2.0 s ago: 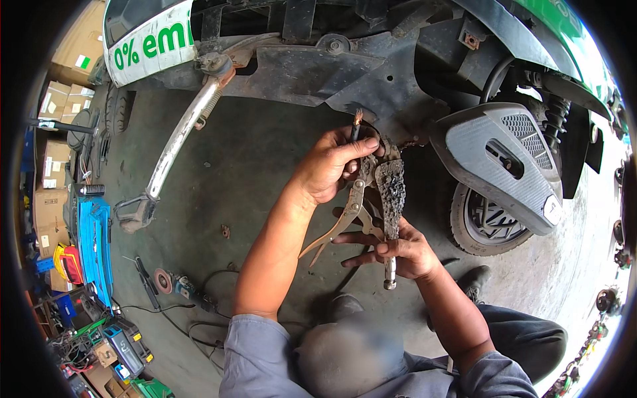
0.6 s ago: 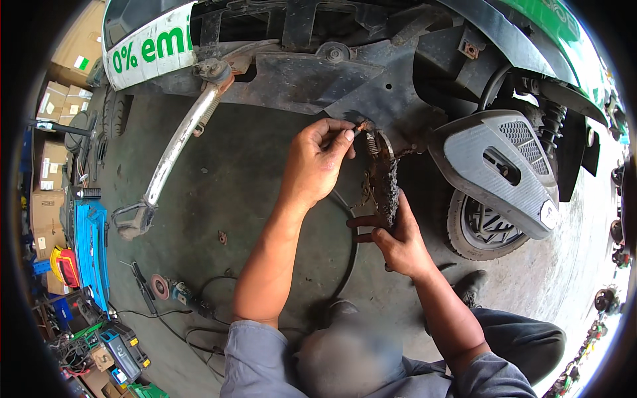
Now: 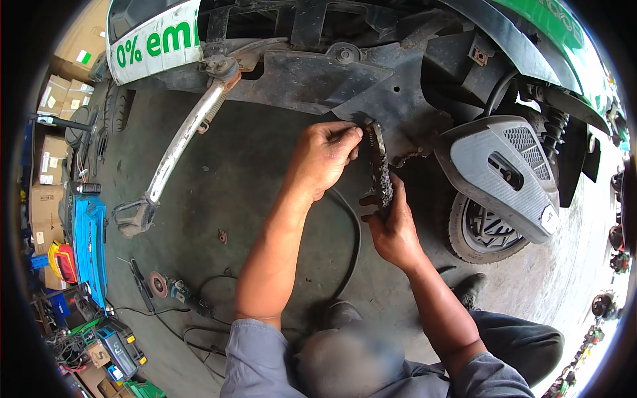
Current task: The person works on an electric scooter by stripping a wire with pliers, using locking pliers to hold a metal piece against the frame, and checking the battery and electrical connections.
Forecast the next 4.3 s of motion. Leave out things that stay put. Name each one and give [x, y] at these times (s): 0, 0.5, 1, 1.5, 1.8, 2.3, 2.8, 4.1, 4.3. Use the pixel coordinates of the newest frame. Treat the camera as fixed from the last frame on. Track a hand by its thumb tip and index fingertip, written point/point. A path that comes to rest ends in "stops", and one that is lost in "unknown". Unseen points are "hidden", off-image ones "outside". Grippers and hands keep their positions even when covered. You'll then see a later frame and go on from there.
weld-spattered locking pliers: [381, 177] [380, 177] [380, 177] [381, 178] [377, 173] [373, 174] [356, 178] stops
thick black cable with bare copper end: [356, 227] [356, 227] [356, 226] [356, 227] [329, 279] stops
left hand: [362, 131]/[366, 135] [362, 130]/[365, 136] [363, 131]/[364, 136] [362, 131]/[361, 135] [383, 189]/[366, 181] [381, 178]/[374, 164] [370, 180]/[363, 169] [369, 182]/[364, 147] [365, 183]/[362, 146]
right hand: [376, 216]/[384, 176] [381, 215]/[388, 174] [381, 214]/[390, 171] [383, 211]/[398, 168] [372, 202]/[392, 174] [361, 222]/[384, 185] [350, 241]/[336, 243] [333, 229]/[334, 246] [345, 227]/[350, 212]

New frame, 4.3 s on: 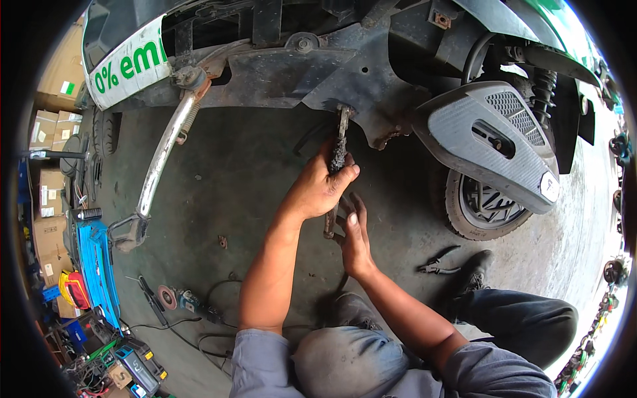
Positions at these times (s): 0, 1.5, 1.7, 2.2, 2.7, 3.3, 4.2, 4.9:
weld-spattered locking pliers: [336, 164] [343, 186] stops
small rusty metal bracket: [223, 242] [223, 242] [223, 242] [223, 242] [236, 247] [294, 289] outside hidden
small black cutting pliers: [437, 264] [437, 264] [437, 264] [437, 264] [372, 295] [324, 299] [480, 303] hidden
left hand: [352, 169]/[346, 132] [312, 226]/[295, 202] [318, 282]/[308, 275] [242, 267]/[230, 265] [242, 240]/[235, 239] [298, 287]/[295, 275] [467, 380]/[467, 358] unknown
right hand: [338, 217]/[344, 202] [338, 244]/[338, 209] [397, 256]/[406, 241] [438, 255]/[444, 243] [424, 259]/[428, 242] [387, 263]/[381, 240] [446, 307]/[434, 306] [623, 192]/[619, 198]

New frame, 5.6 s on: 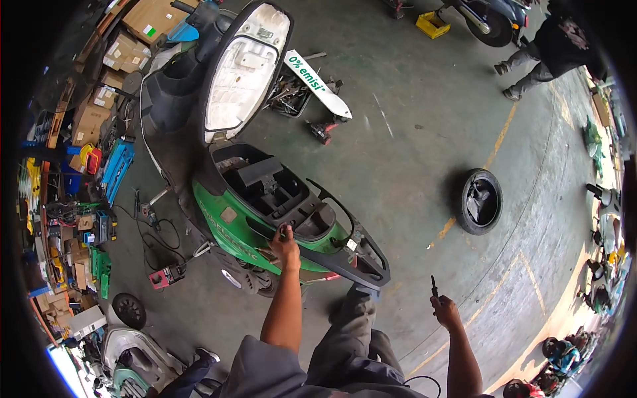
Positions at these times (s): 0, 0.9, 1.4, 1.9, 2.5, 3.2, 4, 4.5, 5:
small rusty metal bracket: [284, 231] hidden hidden hidden [302, 391] outside [111, 333] [74, 298] [75, 260]
small black cutting pliers: [435, 290] [333, 152] [299, 112] hidden hidden hidden hidden hidden hidden
large dark-handled gripping pliers: hidden hidden hidden [333, 155] [287, 391] outside [113, 339] [75, 304] [76, 271]
left hand: [290, 226]/[285, 224] [300, 280]/[289, 282] [307, 277]/[297, 281] [306, 233]/[296, 231] outside outside [99, 340]/[101, 335] [74, 305]/[75, 297] [78, 274]/[79, 272]
right hand: [431, 298]/[436, 306] [299, 109]/[303, 103] [287, 95]/[286, 94] [361, 151]/[361, 156] [297, 397]/[299, 393] outside [118, 345]/[115, 340] [80, 308]/[77, 300] [79, 276]/[81, 271]

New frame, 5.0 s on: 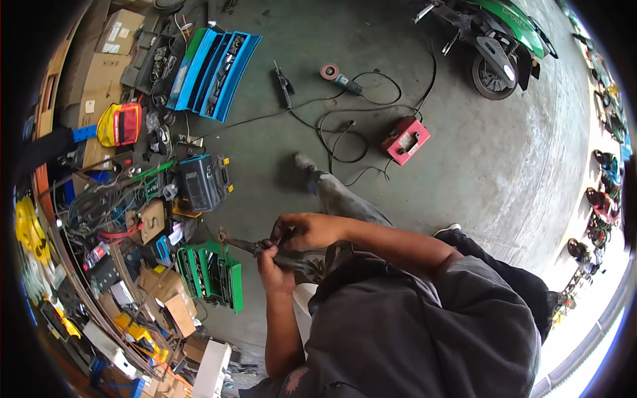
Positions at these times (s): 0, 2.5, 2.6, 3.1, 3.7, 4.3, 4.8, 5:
small rusty metal bracket: [223, 237] [231, 174] [231, 173] [233, 176] [231, 176] [232, 172] stops
large dark-handled gripping pliers: [259, 250] [235, 173] [235, 173] [236, 176] [233, 176] [233, 172] stops
black power plug with cord: hidden [228, 140] [232, 137] [201, 137] [186, 140] [193, 140] [198, 139] [198, 140]
left hand: [275, 250]/[274, 242] [236, 167]/[235, 168] [236, 167]/[235, 168] [238, 170]/[236, 171] [233, 170]/[232, 173] [234, 165]/[232, 167] stops
right hand: [291, 244]/[283, 229] [235, 131]/[233, 127] [243, 134]/[241, 130] [210, 135]/[212, 131] [195, 132]/[192, 131] [204, 129]/[202, 135] stops

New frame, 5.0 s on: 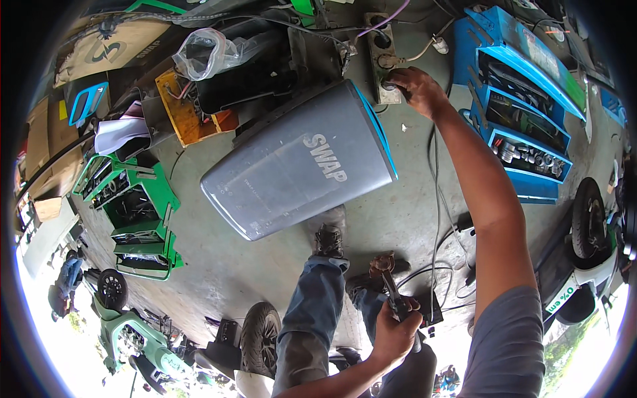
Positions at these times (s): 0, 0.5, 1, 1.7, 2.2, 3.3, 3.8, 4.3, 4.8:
small rusty metal bracket: [383, 264] [377, 260] [361, 256] [344, 247] [341, 285] outside [440, 395] [453, 388] [466, 351]
large dark-handled gripping pliers: [396, 301] [393, 301] [384, 300] [365, 288] [327, 318] outside [434, 397] [446, 393] [461, 359]
black power plug with cord: [390, 84] [393, 82] [391, 79] [401, 90] [401, 90] [401, 90] hidden hidden hidden
left hand: [419, 314]/[410, 308] [413, 314]/[405, 306] [407, 316]/[397, 306] [385, 302]/[379, 291] [331, 326]/[331, 319] outside outside/[409, 397] outside/[438, 395] [463, 363]/[463, 361]
right hand: [405, 86]/[387, 78] [393, 81]/[388, 76] [389, 80]/[405, 75] [392, 80]/[407, 74] [402, 330]/[401, 328] outside outside [435, 397]/[431, 394] [454, 375]/[460, 359]

